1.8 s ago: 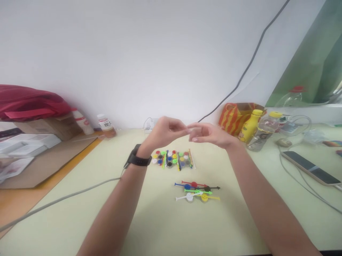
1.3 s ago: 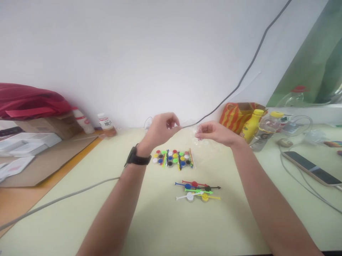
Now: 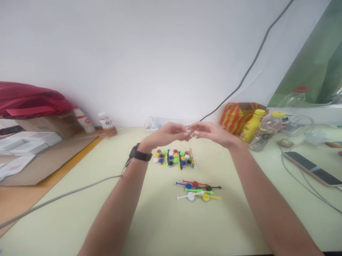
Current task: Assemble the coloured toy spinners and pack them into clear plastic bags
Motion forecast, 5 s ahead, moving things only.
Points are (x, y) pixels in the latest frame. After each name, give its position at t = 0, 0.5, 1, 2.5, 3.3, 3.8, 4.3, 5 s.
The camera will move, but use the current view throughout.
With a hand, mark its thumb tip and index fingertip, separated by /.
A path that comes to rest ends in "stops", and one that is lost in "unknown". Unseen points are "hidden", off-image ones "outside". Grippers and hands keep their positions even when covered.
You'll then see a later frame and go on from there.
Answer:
clear plastic bag: (189, 135) (192, 141) (188, 147) (190, 139) (187, 144) (186, 143) (171, 137) (179, 137)
red spinner arrow: (196, 183) (196, 183) (196, 183) (196, 183) (196, 183) (196, 183) (196, 183) (199, 165)
left hand: (191, 136)/(191, 139) (195, 139)/(196, 143) (195, 164)/(199, 159) (187, 142)/(200, 132) (191, 154)/(203, 146) (184, 155)/(195, 144) (170, 142)/(175, 131) (173, 140)/(181, 136)
right hand: (195, 135)/(189, 132) (201, 139)/(183, 133) (190, 146)/(177, 145) (199, 138)/(201, 137) (208, 162)/(187, 151) (203, 151)/(192, 143) (188, 188)/(182, 178) (195, 159)/(195, 159)

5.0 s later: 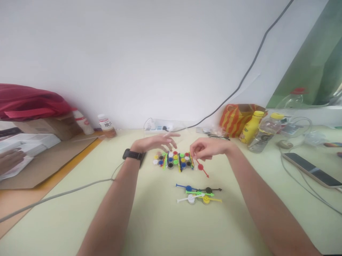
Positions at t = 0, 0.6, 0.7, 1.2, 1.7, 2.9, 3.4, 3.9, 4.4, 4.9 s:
clear plastic bag: (179, 139) (184, 141) (185, 140) (189, 139) (189, 140) (181, 143) (187, 141) (186, 141) (187, 140) (183, 140)
red spinner arrow: (200, 167) (208, 127) (207, 125) (196, 131) (193, 137) (175, 148) (182, 147) hidden hidden hidden
blue spinner arrow: (189, 188) (189, 188) (189, 188) (189, 188) (189, 188) (187, 158) (201, 129) (186, 139) (181, 145) (179, 144)
left hand: (173, 141)/(181, 137) (177, 145)/(186, 142) (178, 145)/(186, 143) (182, 145)/(191, 143) (184, 145)/(192, 143) (178, 146)/(184, 144) (182, 144)/(189, 142) (184, 143)/(191, 142) (182, 142)/(189, 139) (181, 140)/(187, 138)
right hand: (196, 160)/(196, 161) (219, 124)/(222, 123) (220, 124)/(222, 122) (210, 129)/(209, 128) (204, 134)/(202, 133) (183, 156)/(180, 158) (205, 121)/(208, 120) (190, 133)/(192, 132) (198, 128)/(208, 135) (202, 193)/(195, 190)

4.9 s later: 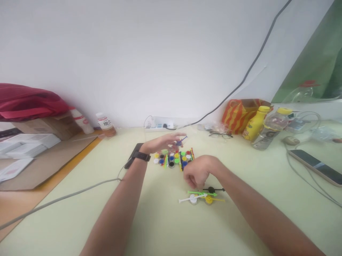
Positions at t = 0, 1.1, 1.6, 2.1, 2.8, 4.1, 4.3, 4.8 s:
clear plastic bag: (184, 138) (188, 138) (189, 140) (187, 142) (181, 132) (191, 172) (190, 168) (188, 161)
red spinner arrow: hidden hidden hidden hidden hidden (190, 179) (190, 177) (186, 172)
blue spinner arrow: (179, 142) (181, 143) (183, 146) (184, 148) (179, 139) (195, 178) (195, 176) (191, 170)
black spinner arrow: (211, 190) (210, 119) (193, 137) (187, 147) (187, 145) (193, 182) (194, 180) (191, 175)
white spinner arrow: (193, 199) (193, 199) (193, 199) (193, 199) (193, 199) (214, 176) (218, 171) (197, 141)
left hand: (181, 138)/(187, 136) (182, 140)/(190, 137) (187, 142)/(195, 138) (187, 135)/(196, 140) (192, 147)/(189, 144) (199, 185)/(197, 176) (198, 183)/(197, 174) (195, 175)/(193, 169)
right hand: (204, 193)/(196, 190) (222, 116)/(223, 118) (203, 132)/(201, 130) (196, 139)/(194, 140) (219, 126)/(218, 127) (206, 192)/(199, 196) (219, 172)/(218, 173) (197, 136)/(192, 135)

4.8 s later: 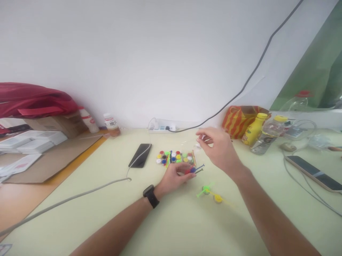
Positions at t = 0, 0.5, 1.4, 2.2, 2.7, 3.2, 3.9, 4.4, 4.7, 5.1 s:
white spinner arrow: (200, 143) (198, 153) (185, 170) (184, 167) (185, 169) (185, 170) (183, 170) (184, 171) stops
green spinner arrow: (207, 190) (207, 190) (207, 190) (206, 165) (205, 148) (194, 158) (194, 167) stops
yellow spinner arrow: (218, 198) (218, 198) (218, 198) (218, 198) (218, 198) (218, 198) (218, 198) (227, 186) (228, 210) (228, 209)
right hand: (200, 138)/(195, 137) (203, 150)/(197, 143) (215, 151)/(211, 148) (205, 185)/(206, 192) (213, 144)/(211, 143) (200, 153)/(196, 158) (222, 173)/(220, 177) (218, 185)/(219, 193) (214, 170)/(211, 171) (231, 212)/(230, 213)

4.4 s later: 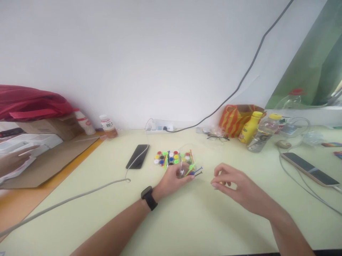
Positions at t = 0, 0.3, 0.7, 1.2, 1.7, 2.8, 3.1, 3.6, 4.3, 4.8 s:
clear plastic bag: (188, 162) (188, 163) (187, 163) (188, 163) (188, 164) (194, 164) (198, 161) (195, 171) (192, 171) (187, 174)
blue spinner arrow: hidden hidden hidden hidden hidden hidden (201, 167) (198, 178) (196, 178) (190, 181)
black spinner arrow: hidden hidden hidden hidden hidden (198, 174) (199, 172) (197, 183) (194, 182) (188, 184)
green spinner arrow: (192, 168) (192, 168) (192, 169) (192, 169) hidden (195, 168) (198, 162) (195, 174) (195, 174) (190, 177)
yellow spinner arrow: (223, 185) (225, 208) (226, 207) (200, 146) (190, 167) (190, 168) (195, 159) (191, 172) (192, 174) (186, 177)
left hand: (194, 177)/(192, 171) (195, 177)/(193, 171) (194, 177)/(191, 172) (195, 178)/(192, 173) (194, 176)/(190, 174) (187, 169)/(188, 157) (189, 175)/(189, 159) (196, 181)/(195, 168) (195, 178)/(194, 173) (189, 168)/(189, 165)
right hand: (215, 184)/(216, 192) (211, 169)/(207, 170) (229, 211)/(227, 212) (203, 150)/(201, 149) (193, 161)/(191, 162) (201, 163)/(201, 167) (207, 157)/(205, 158) (202, 164)/(200, 166) (197, 169)/(202, 173) (198, 163)/(197, 148)

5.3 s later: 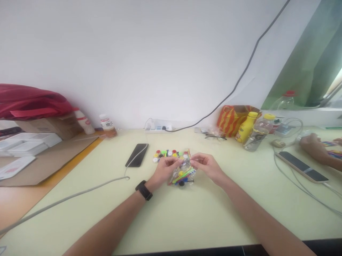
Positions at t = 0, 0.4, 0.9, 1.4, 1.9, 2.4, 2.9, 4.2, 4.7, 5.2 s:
clear plastic bag: (183, 174) (181, 177) (184, 174) (183, 174) (185, 181) (186, 179) (187, 176) (188, 169) (186, 174) (186, 178)
red spinner arrow: (180, 179) (179, 185) (181, 183) (179, 181) (180, 190) (181, 188) (182, 185) (184, 176) (181, 181) (182, 185)
blue spinner arrow: (185, 180) (183, 185) (188, 181) (186, 180) (188, 187) (190, 184) (190, 180) (192, 171) (189, 177) (190, 181)
black spinner arrow: (182, 183) (179, 188) (185, 185) (183, 184) (186, 192) (186, 189) (187, 185) (189, 176) (187, 181) (187, 185)
green spinner arrow: (184, 175) (183, 179) (185, 177) (184, 176) (185, 183) (186, 180) (187, 176) (188, 169) (185, 175) (186, 180)
yellow spinner arrow: (181, 174) (179, 178) (184, 176) (182, 174) (184, 181) (184, 178) (185, 175) (187, 168) (185, 173) (186, 175)
left hand: (183, 161)/(184, 165) (181, 160)/(182, 159) (176, 158)/(178, 157) (180, 158)/(179, 151) (183, 163)/(184, 160) (181, 160)/(182, 158) (182, 162)/(181, 156) (180, 160)/(181, 160) (184, 163)/(185, 162) (186, 166)/(187, 169)
right hand: (191, 162)/(190, 161) (191, 163)/(193, 167) (195, 159)/(191, 159) (192, 159)/(190, 156) (189, 162)/(188, 165) (193, 161)/(190, 161) (192, 161)/(190, 157) (196, 158)/(193, 158) (190, 163)/(189, 166) (188, 167)/(187, 169)

